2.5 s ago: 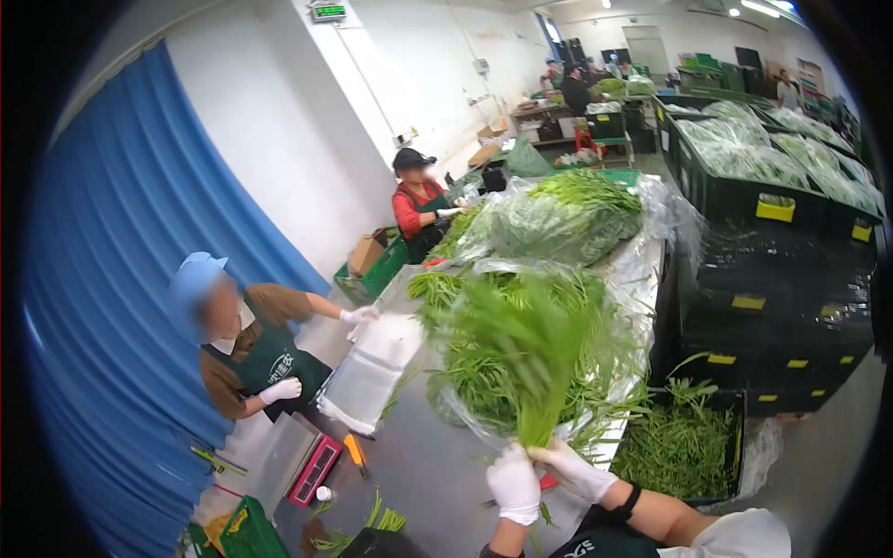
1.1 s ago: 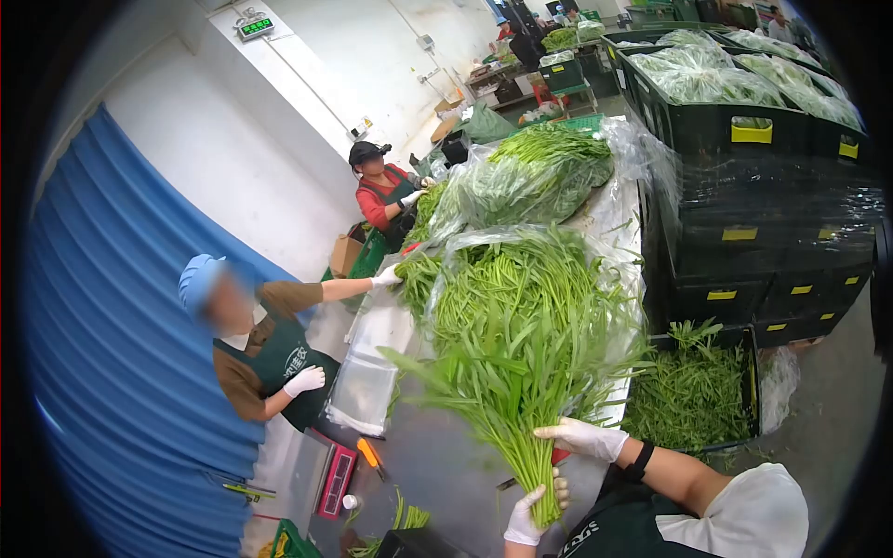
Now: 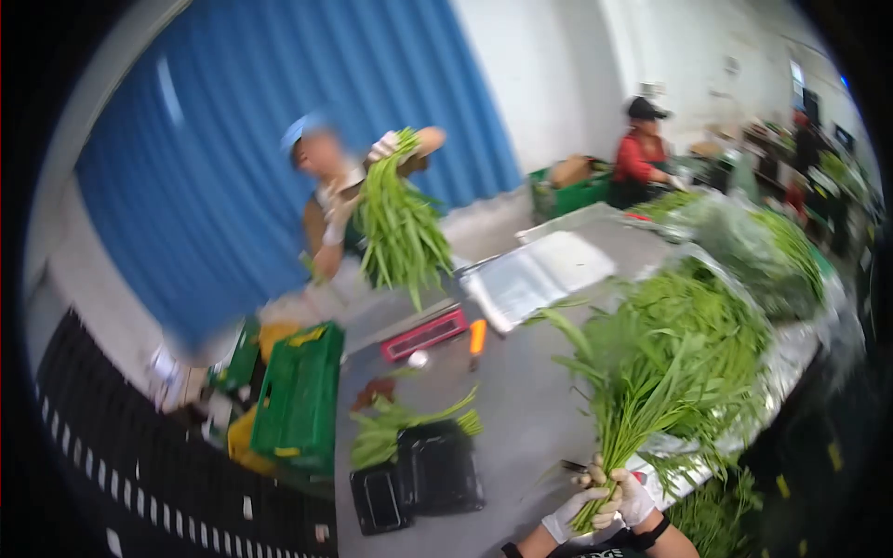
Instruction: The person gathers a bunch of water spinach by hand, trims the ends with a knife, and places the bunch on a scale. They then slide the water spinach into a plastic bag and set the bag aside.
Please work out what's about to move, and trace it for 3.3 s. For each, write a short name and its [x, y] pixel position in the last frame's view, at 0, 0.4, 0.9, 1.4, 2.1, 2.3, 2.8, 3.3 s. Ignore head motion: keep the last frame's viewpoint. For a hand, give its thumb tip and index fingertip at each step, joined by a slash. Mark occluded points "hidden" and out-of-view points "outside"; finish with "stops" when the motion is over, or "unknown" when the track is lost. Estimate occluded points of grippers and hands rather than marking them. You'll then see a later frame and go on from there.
bunch of water spinach: [631, 412] [534, 329] [389, 430] [402, 430] stops
red-handled knife: [628, 477] [628, 477] [628, 477] [628, 477] [607, 440] [576, 463] stops
left hand: [602, 490]/[614, 496] [520, 510]/[545, 508] [499, 513]/[515, 508] [530, 508]/[527, 498] [605, 524]/[602, 508] [527, 516]/[537, 500] [374, 421]/[356, 412] [379, 434]/[364, 427]
right hand: [609, 472]/[595, 463] [535, 364]/[539, 361] [437, 434]/[428, 419] [538, 446]/[536, 426] [612, 459]/[613, 445] [563, 460]/[564, 449] [357, 398]/[356, 398] [362, 411]/[364, 405]

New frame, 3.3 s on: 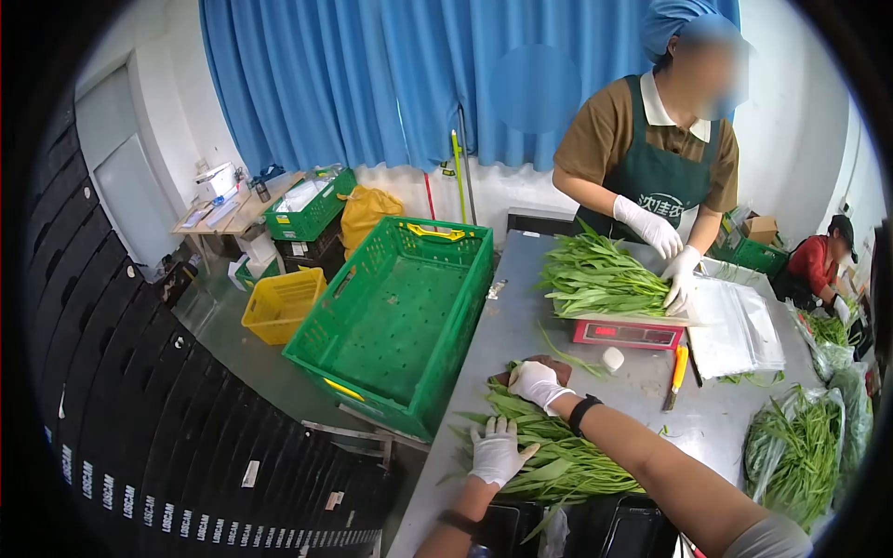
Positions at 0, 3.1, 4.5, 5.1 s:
left hand: [537, 447]/[508, 421] outside outside/[710, 556] outside
right hand: [508, 389]/[512, 381] [807, 515]/[802, 516] unknown

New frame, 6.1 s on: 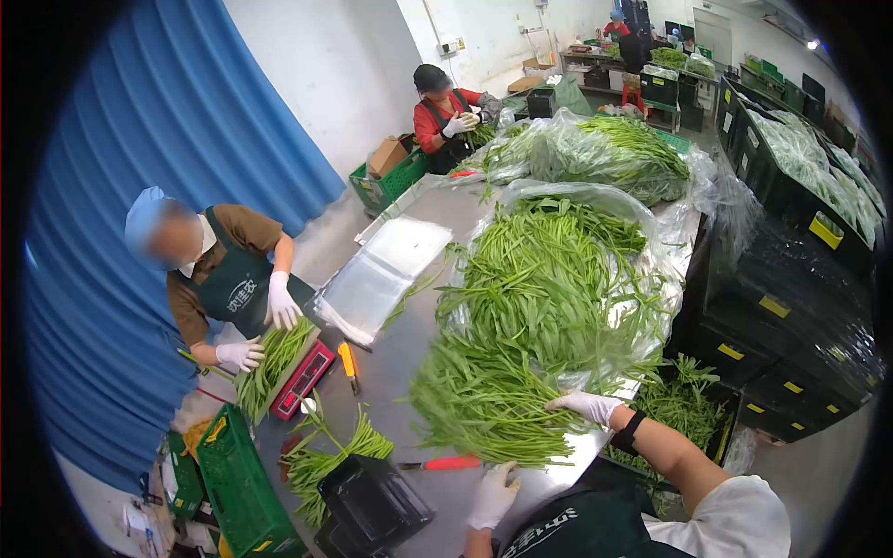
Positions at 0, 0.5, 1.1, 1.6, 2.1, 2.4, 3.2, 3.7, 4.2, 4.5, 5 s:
large handful of water spinach: [486, 412] [479, 412] [656, 409] stops
bunch of water spinach: hidden [500, 381] [497, 333] [501, 418] [472, 397] [496, 399] [544, 402] [555, 383] [555, 400] stops
left hand: [520, 478]/[513, 463] [538, 438]/[526, 411] [536, 419]/[531, 401] [485, 400]/[494, 392] [531, 418]/[524, 399] [497, 434]/[507, 397] [509, 384]/[517, 384] [553, 375]/[560, 377] [511, 372]/[520, 375] [524, 381]/[534, 384] [510, 383]/[522, 384]
right hand: [547, 408]/[545, 409] [544, 409]/[546, 402] [545, 407]/[544, 391] [570, 458]/[570, 425] [534, 451]/[530, 405] [545, 444]/[540, 411] [621, 396]/[613, 395] [595, 434]/[584, 423] [636, 420]/[647, 387] [616, 409]/[619, 405] [593, 421]/[596, 400]

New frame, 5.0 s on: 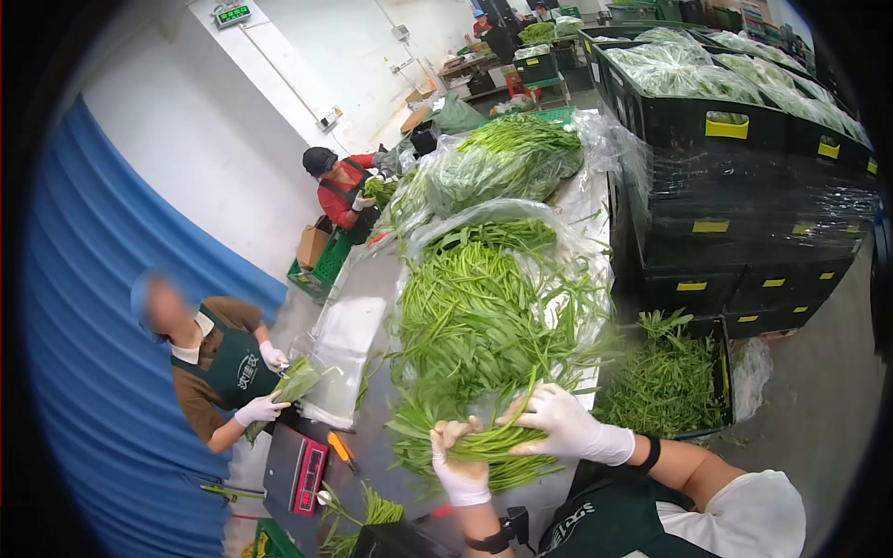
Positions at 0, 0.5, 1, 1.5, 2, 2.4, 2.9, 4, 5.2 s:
bunch of water spinach: [472, 432] [468, 442] [468, 444] [463, 452] [440, 429] [472, 422] [456, 428] [422, 456] [448, 472]
left hand: [430, 434]/[441, 431] [412, 442]/[421, 443] [419, 441]/[429, 442] [415, 451]/[423, 458] [443, 485]/[450, 484] [488, 454]/[500, 429] [452, 466]/[468, 444] [424, 504]/[433, 499] [375, 463]/[392, 477]
right hand: [519, 442]/[514, 422] [600, 387]/[603, 386] [534, 431]/[526, 411] [575, 383]/[574, 380] [518, 465]/[504, 454] [563, 411]/[556, 401] [562, 468]/[543, 446] [488, 456]/[488, 464] [580, 404]/[580, 382]

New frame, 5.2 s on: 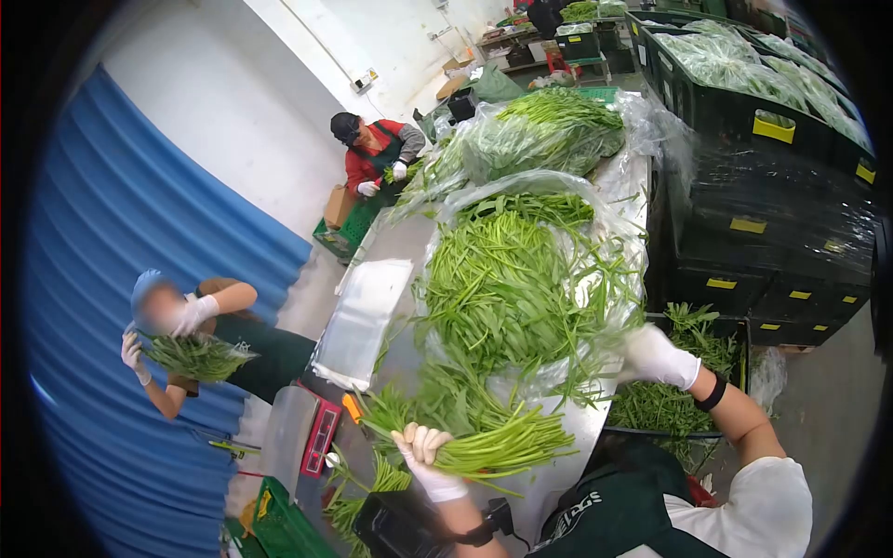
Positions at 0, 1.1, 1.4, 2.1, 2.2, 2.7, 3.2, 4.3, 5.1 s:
bunch of water spinach: [467, 446] [476, 409] [480, 399] [487, 381] [485, 383] [501, 384] [500, 382] [501, 392] [514, 387]
left hand: [392, 431]/[409, 448] [494, 422]/[497, 391] [508, 404]/[518, 401] [525, 411]/[530, 407] [531, 419]/[534, 415] [551, 429]/[550, 427] [544, 423]/[551, 423] [538, 424]/[541, 412] [563, 430]/[563, 429]
right hand: [608, 388]/[609, 365] [531, 444]/[529, 422] [530, 443]/[523, 407] [533, 427]/[522, 396] [540, 403]/[532, 375] [521, 415]/[530, 391] [537, 404]/[544, 393] [671, 306]/[654, 307] [532, 410]/[538, 400]

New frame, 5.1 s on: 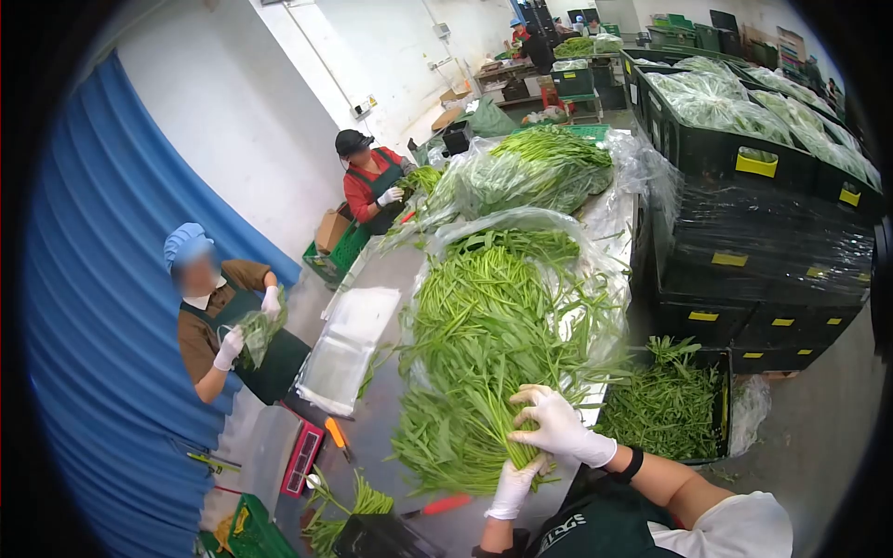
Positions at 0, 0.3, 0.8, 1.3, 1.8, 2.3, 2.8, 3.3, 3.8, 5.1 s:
bunch of water spinach: [498, 414] [494, 413] [492, 415] [496, 410] [475, 394] [549, 374] [560, 375] [547, 370] [512, 387] [491, 399]
left hand: [545, 456]/[545, 455] [537, 454]/[535, 449] [538, 459]/[517, 427] [538, 453]/[535, 450] [510, 439]/[503, 426] [506, 448]/[507, 444] [437, 428]/[450, 423] [528, 440]/[536, 426] [544, 438]/[542, 428] [513, 437]/[511, 430]
right hand: [515, 437]/[521, 427] [516, 430]/[522, 423] [592, 386]/[589, 401] [504, 419]/[509, 416] [547, 427]/[534, 416] [536, 410]/[521, 410] [555, 417]/[539, 417] [524, 422]/[510, 406] [530, 432]/[542, 421] [519, 421]/[519, 424]

